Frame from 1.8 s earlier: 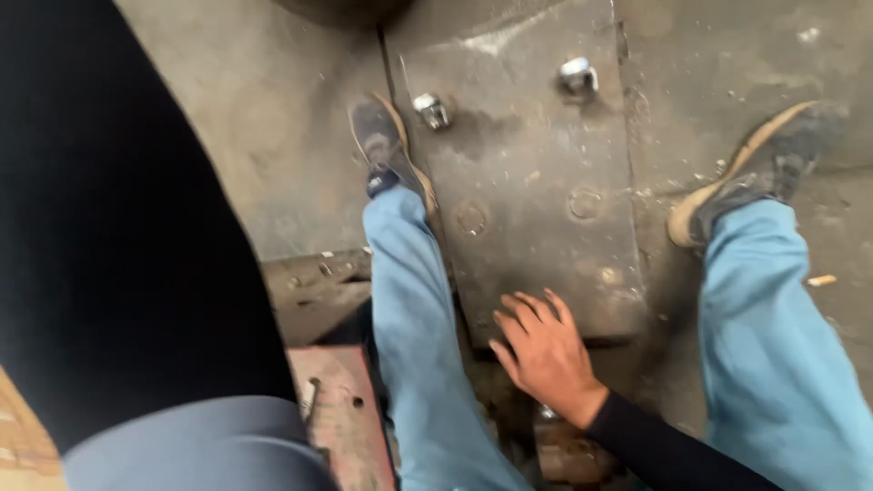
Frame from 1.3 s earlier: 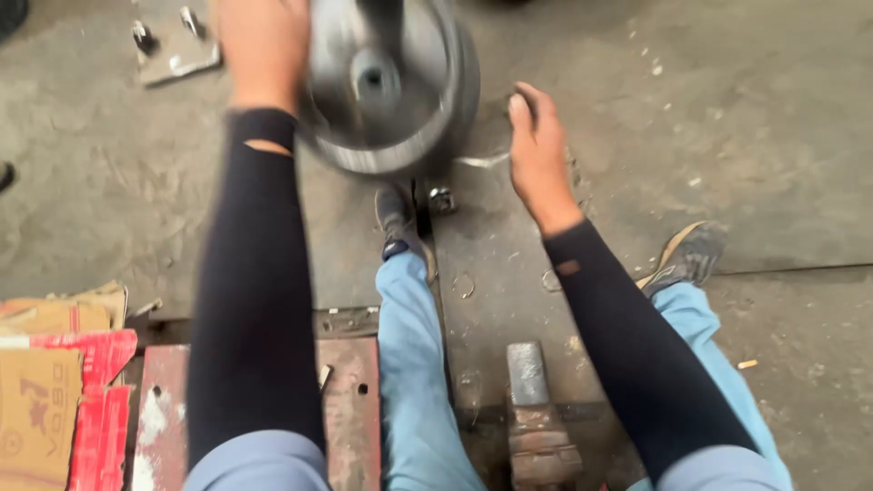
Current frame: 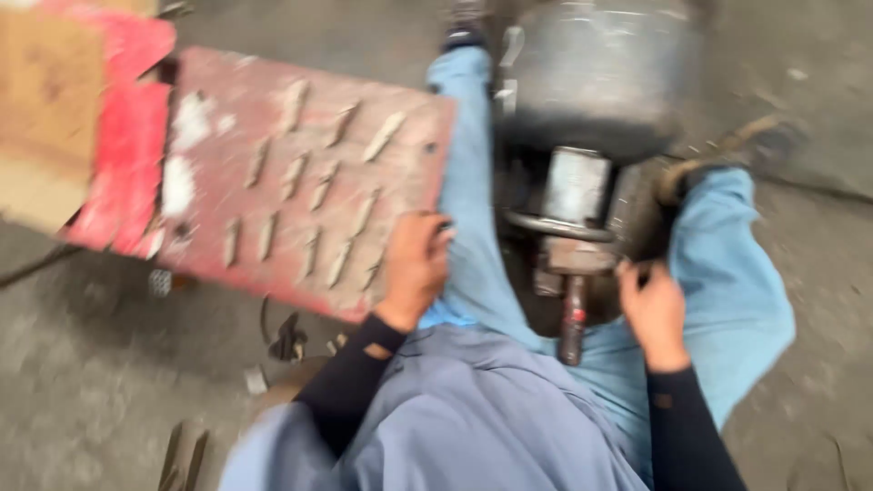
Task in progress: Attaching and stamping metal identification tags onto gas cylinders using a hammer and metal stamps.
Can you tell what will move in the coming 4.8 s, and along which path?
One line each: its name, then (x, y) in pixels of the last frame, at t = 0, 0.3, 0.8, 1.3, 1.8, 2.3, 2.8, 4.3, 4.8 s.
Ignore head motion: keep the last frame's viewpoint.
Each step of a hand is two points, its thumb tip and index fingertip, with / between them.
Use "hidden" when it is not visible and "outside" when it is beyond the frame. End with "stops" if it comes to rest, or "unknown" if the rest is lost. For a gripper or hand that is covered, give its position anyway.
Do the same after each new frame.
gray gas cylinder with chalk numbers: (593, 89) (593, 89) (593, 89) (593, 89) (593, 89) (593, 89) (593, 89) (592, 78) (603, 52)
short-handled steel hammer: (577, 280) (588, 308) (613, 312) (599, 261) (601, 309) (648, 329) (603, 297) (564, 316) (564, 316)
steel stamp punch: (372, 270) (378, 286) (571, 204) (566, 223) (368, 303) stops
steel stamp punch: (340, 262) (340, 262) (340, 262) (340, 262) (334, 302) (585, 217) (567, 244) (340, 293) (340, 293)
left hand: (453, 237)/(447, 223) (382, 305)/(374, 284) (578, 214)/(579, 198) (555, 232)/(561, 222) (346, 318)/(332, 298) (588, 226)/(589, 211) (551, 246)/(555, 233) (586, 214)/(552, 212) (586, 210)/(556, 208)
right hand: (624, 261)/(636, 274) (574, 305)/(592, 305) (598, 312)/(615, 301) (609, 280)/(613, 281) (586, 328)/(608, 319) (629, 330)/(635, 333) (583, 295)/(602, 292) (609, 212)/(579, 221) (596, 217)/(584, 234)

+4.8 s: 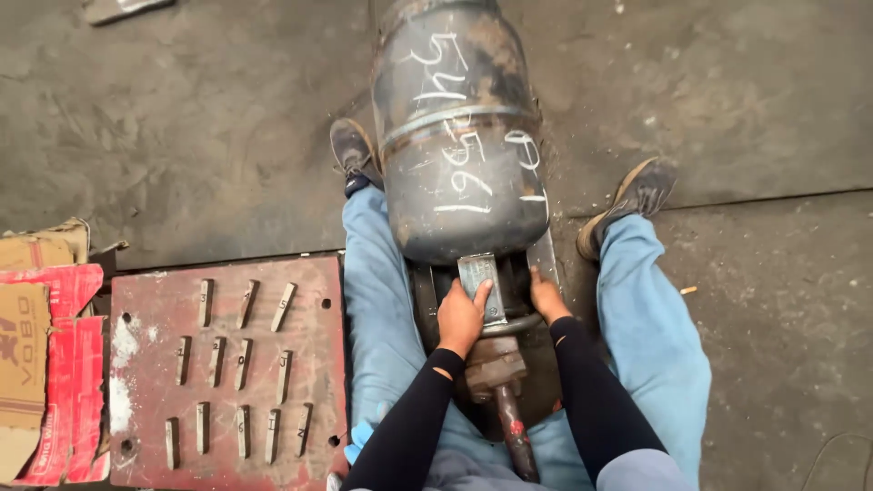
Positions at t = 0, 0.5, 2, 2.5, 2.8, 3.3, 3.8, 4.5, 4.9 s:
gray gas cylinder with chalk numbers: (457, 143) (456, 148) (463, 181) stops
short-handled steel hammer: (502, 391) (502, 391) (548, 362) (532, 347) (535, 341) (532, 363) (531, 367) (549, 343) (541, 373)
steel stamp punch: (284, 307) (284, 307) (356, 313) (488, 277) (495, 288) (487, 290) (481, 288) (486, 307) (413, 317)
steel stamp punch: (247, 303) (247, 303) (247, 303) (247, 303) (247, 303) (247, 303) (247, 303) (247, 303) (250, 323)
left hand: (487, 283)/(466, 287) (485, 287)/(464, 290) (371, 325)/(361, 307) (494, 285)/(492, 273) (491, 295)/(493, 283) (477, 283)/(479, 274) (487, 293)/(484, 282) (463, 308)/(468, 291) (283, 334)/(263, 316)
right hand: (532, 269)/(533, 285) (538, 270)/(534, 280) (522, 377)/(544, 361) (522, 369)/(544, 352) (528, 361)/(550, 357) (518, 365)/(540, 346) (526, 387)/(547, 379) (531, 364)/(551, 351) (536, 396)/(553, 370)

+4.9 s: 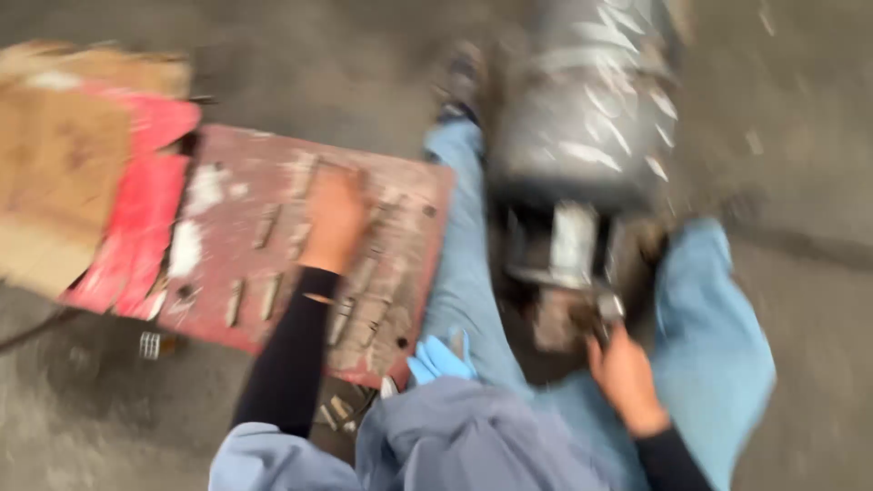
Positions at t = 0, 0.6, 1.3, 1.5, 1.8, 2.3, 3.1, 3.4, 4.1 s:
short-handled steel hammer: (603, 319) (610, 317) (629, 293) (626, 301) (622, 306) (626, 299) (632, 309) (626, 304) (644, 321)
steel stamp punch: (518, 219) (395, 191) stops
steel stamp punch: (341, 175) (601, 215) (438, 136) (361, 168) stops
steel stamp punch: (300, 235) (300, 235) (300, 235) (300, 235) (313, 216) (606, 213) (510, 185) (305, 217) (305, 217)
steel stamp punch: (323, 294) (323, 294) (323, 294) (323, 294) (323, 294) (323, 294) (323, 294) (323, 294) (599, 213)
left hand: (367, 198)/(356, 173) (602, 225)/(605, 210) (441, 159)/(442, 146) (351, 199)/(333, 178) (339, 228)/(330, 209) (603, 223)/(606, 208) (495, 204)/(497, 188) (298, 257)/(274, 231) (597, 224)/(598, 209)
right hand: (590, 338)/(613, 321) (603, 332)/(623, 330) (613, 309)/(637, 308) (613, 317)/(637, 310) (613, 324)/(633, 318) (613, 315)/(632, 316) (611, 331)/(635, 324) (611, 328)/(639, 320) (627, 327)/(633, 331)

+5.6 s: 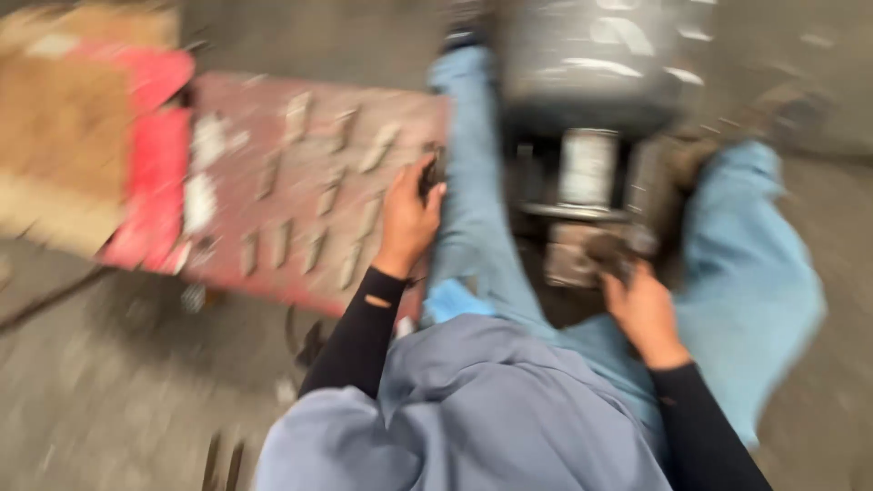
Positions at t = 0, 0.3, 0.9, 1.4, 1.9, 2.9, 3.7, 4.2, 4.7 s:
gray gas cylinder with chalk numbers: (600, 61) (600, 61) (600, 61) (600, 61) (600, 61) (600, 61) (600, 61) (600, 61) (620, 21)
short-handled steel hammer: (621, 259) (621, 256) (625, 253) (639, 249) (633, 215) (663, 279) (599, 282) (606, 270) (606, 270)
steel stamp punch: (431, 170) (300, 196) (314, 206) stops
steel stamp punch: (270, 173) (270, 173) (537, 185) (602, 179) (581, 182) (288, 194) stops
steel stamp punch: (370, 214) (370, 214) (370, 214) (370, 214) (370, 214) (599, 173) (412, 181) (400, 218) (400, 218)
left hand: (431, 187)/(420, 162) (297, 199)/(285, 184) (540, 191)/(538, 178) (604, 188)/(614, 171) (550, 179)/(563, 154) (608, 189)/(605, 171) (435, 200)/(433, 179) (459, 201)/(454, 184) (702, 171)/(704, 150)
right hand: (607, 276)/(630, 264) (604, 278)/(629, 269) (617, 272)/(638, 261) (627, 270)/(646, 271) (615, 241)/(642, 236) (645, 291)/(651, 299) (592, 282)/(601, 290) (708, 171)/(689, 180) (689, 182)/(683, 168)

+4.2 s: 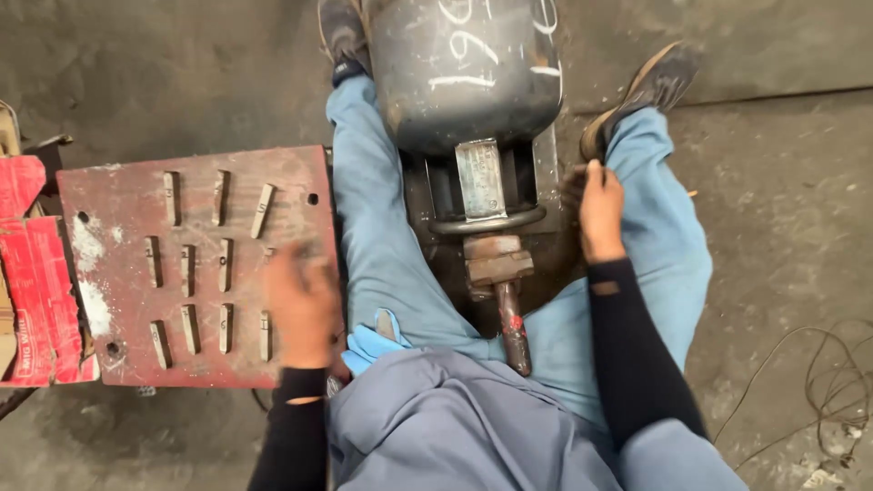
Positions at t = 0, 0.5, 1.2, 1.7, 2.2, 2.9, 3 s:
gray gas cylinder with chalk numbers: (464, 65) (474, 33) outside outside (35, 88) outside outside
left hand: (330, 262)/(318, 247) (574, 176)/(573, 153) outside unknown
right hand: (589, 167)/(578, 176) (580, 177)/(575, 162) outside (560, 124)/(569, 108) (558, 189)/(561, 186) (508, 301)/(555, 262) (510, 301)/(555, 263)

